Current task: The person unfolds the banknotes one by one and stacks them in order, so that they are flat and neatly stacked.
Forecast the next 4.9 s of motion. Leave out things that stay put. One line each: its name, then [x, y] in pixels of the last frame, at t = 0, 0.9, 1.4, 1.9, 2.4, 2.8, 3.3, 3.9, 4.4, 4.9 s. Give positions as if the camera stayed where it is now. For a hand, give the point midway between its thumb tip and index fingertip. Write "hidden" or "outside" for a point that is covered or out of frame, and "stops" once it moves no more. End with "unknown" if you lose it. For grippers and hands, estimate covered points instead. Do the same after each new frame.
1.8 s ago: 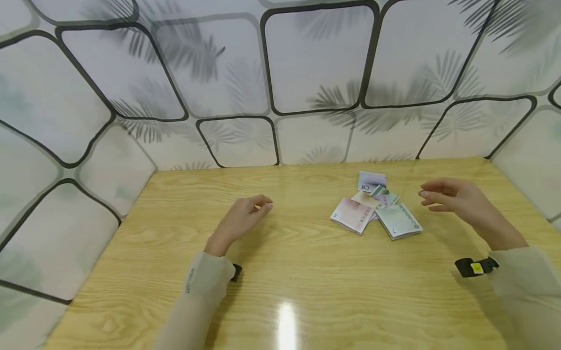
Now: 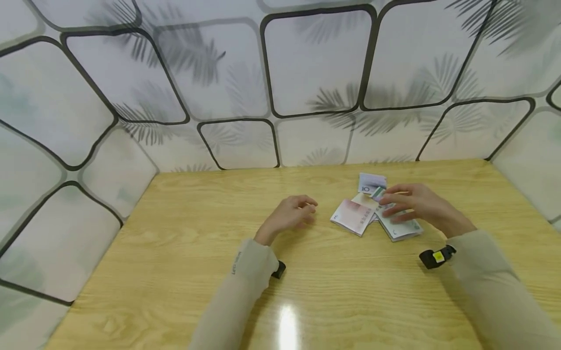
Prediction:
pink 100 banknote: [352, 217] [352, 217] [353, 216] [351, 215] [347, 213] [353, 218] [347, 204] [343, 200] [338, 206] [335, 212]
left hand: [316, 206] [334, 208] [340, 216] [340, 217] [338, 210] [334, 201] [320, 192] [311, 190] [309, 200] [307, 208]
right hand: [382, 197] [375, 201] [373, 203] [369, 201] [365, 201] [357, 199] [363, 199] [370, 193] [360, 197] [358, 209]

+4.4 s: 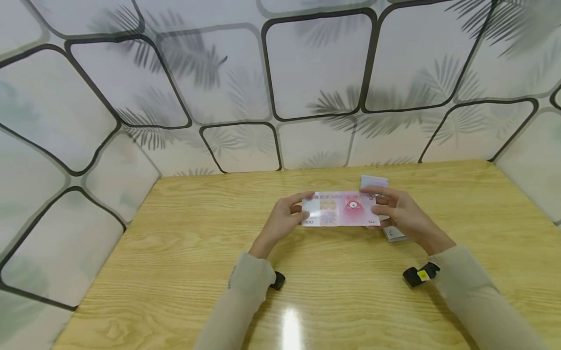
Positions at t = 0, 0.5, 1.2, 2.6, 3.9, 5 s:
pink 100 banknote: [340, 209] [337, 214] [323, 220] [312, 232] [296, 247] [298, 248]
left hand: [311, 203] [309, 211] [293, 218] [284, 231] [265, 245] [280, 209]
right hand: [362, 199] [360, 211] [353, 220] [340, 229] [337, 235] [391, 199]

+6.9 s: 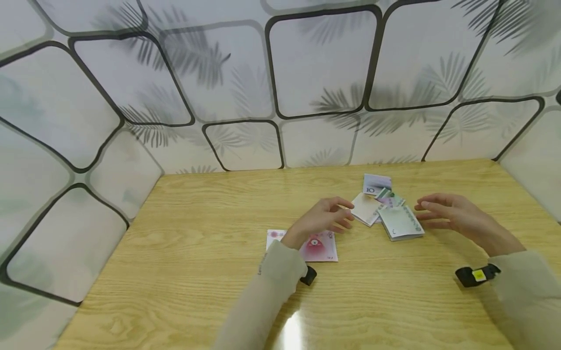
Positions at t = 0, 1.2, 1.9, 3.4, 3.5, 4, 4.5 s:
green 50 banknote: [401, 222] [402, 220] [388, 206] [377, 205] [377, 205] [364, 206] [359, 206]
left hand: [351, 210] [387, 222] [379, 213] [350, 193] [345, 192] [332, 192] [325, 194]
right hand: [419, 203] [415, 205] [406, 199] [390, 196] [390, 197] [389, 202] [388, 203]

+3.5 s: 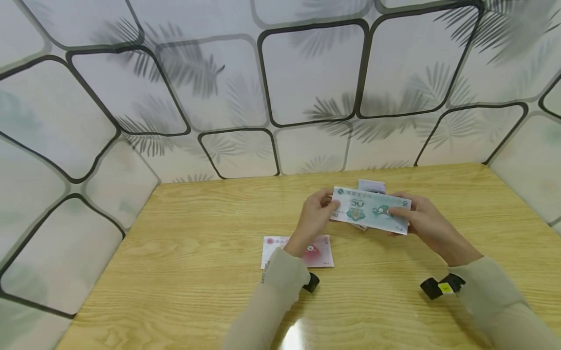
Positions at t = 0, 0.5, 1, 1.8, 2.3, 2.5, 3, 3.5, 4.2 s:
green 50 banknote: [371, 210] [358, 211] [353, 211] [345, 214] [341, 215] [338, 217] [330, 220] [323, 224] [313, 227]
left hand: [340, 198] [327, 198] [319, 200] [308, 207] [302, 211] [300, 213] [293, 217] [285, 222] [276, 226]
right hand: [383, 202] [383, 206] [382, 208] [379, 210] [375, 211] [373, 213] [365, 215] [357, 217] [347, 220]

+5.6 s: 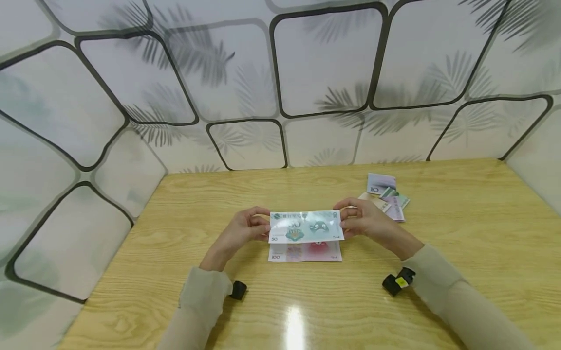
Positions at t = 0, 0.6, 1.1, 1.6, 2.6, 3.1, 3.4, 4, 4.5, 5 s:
green 50 banknote: [306, 227] [305, 231] [303, 238] [306, 238] [309, 244] stops
left hand: [272, 221] [272, 223] [272, 223] [276, 227] [271, 233] [274, 216] [284, 209] [303, 202] [316, 198] [328, 198]
right hand: [337, 217] [336, 222] [333, 224] [334, 226] [340, 223] [370, 202] [383, 199] [394, 196] stops

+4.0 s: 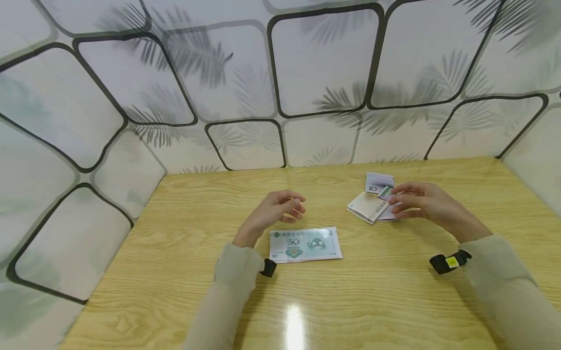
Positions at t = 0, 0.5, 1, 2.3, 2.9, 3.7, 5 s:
tan 20 banknote: [367, 207] [367, 207] [367, 207] [367, 207] [369, 206] [377, 199] [361, 198]
left hand: [301, 202] [315, 198] [326, 197] [345, 198] [351, 204] [344, 189] [325, 193]
right hand: [392, 195] [394, 194] [393, 194] [389, 197] [386, 198] [383, 202] [383, 196]

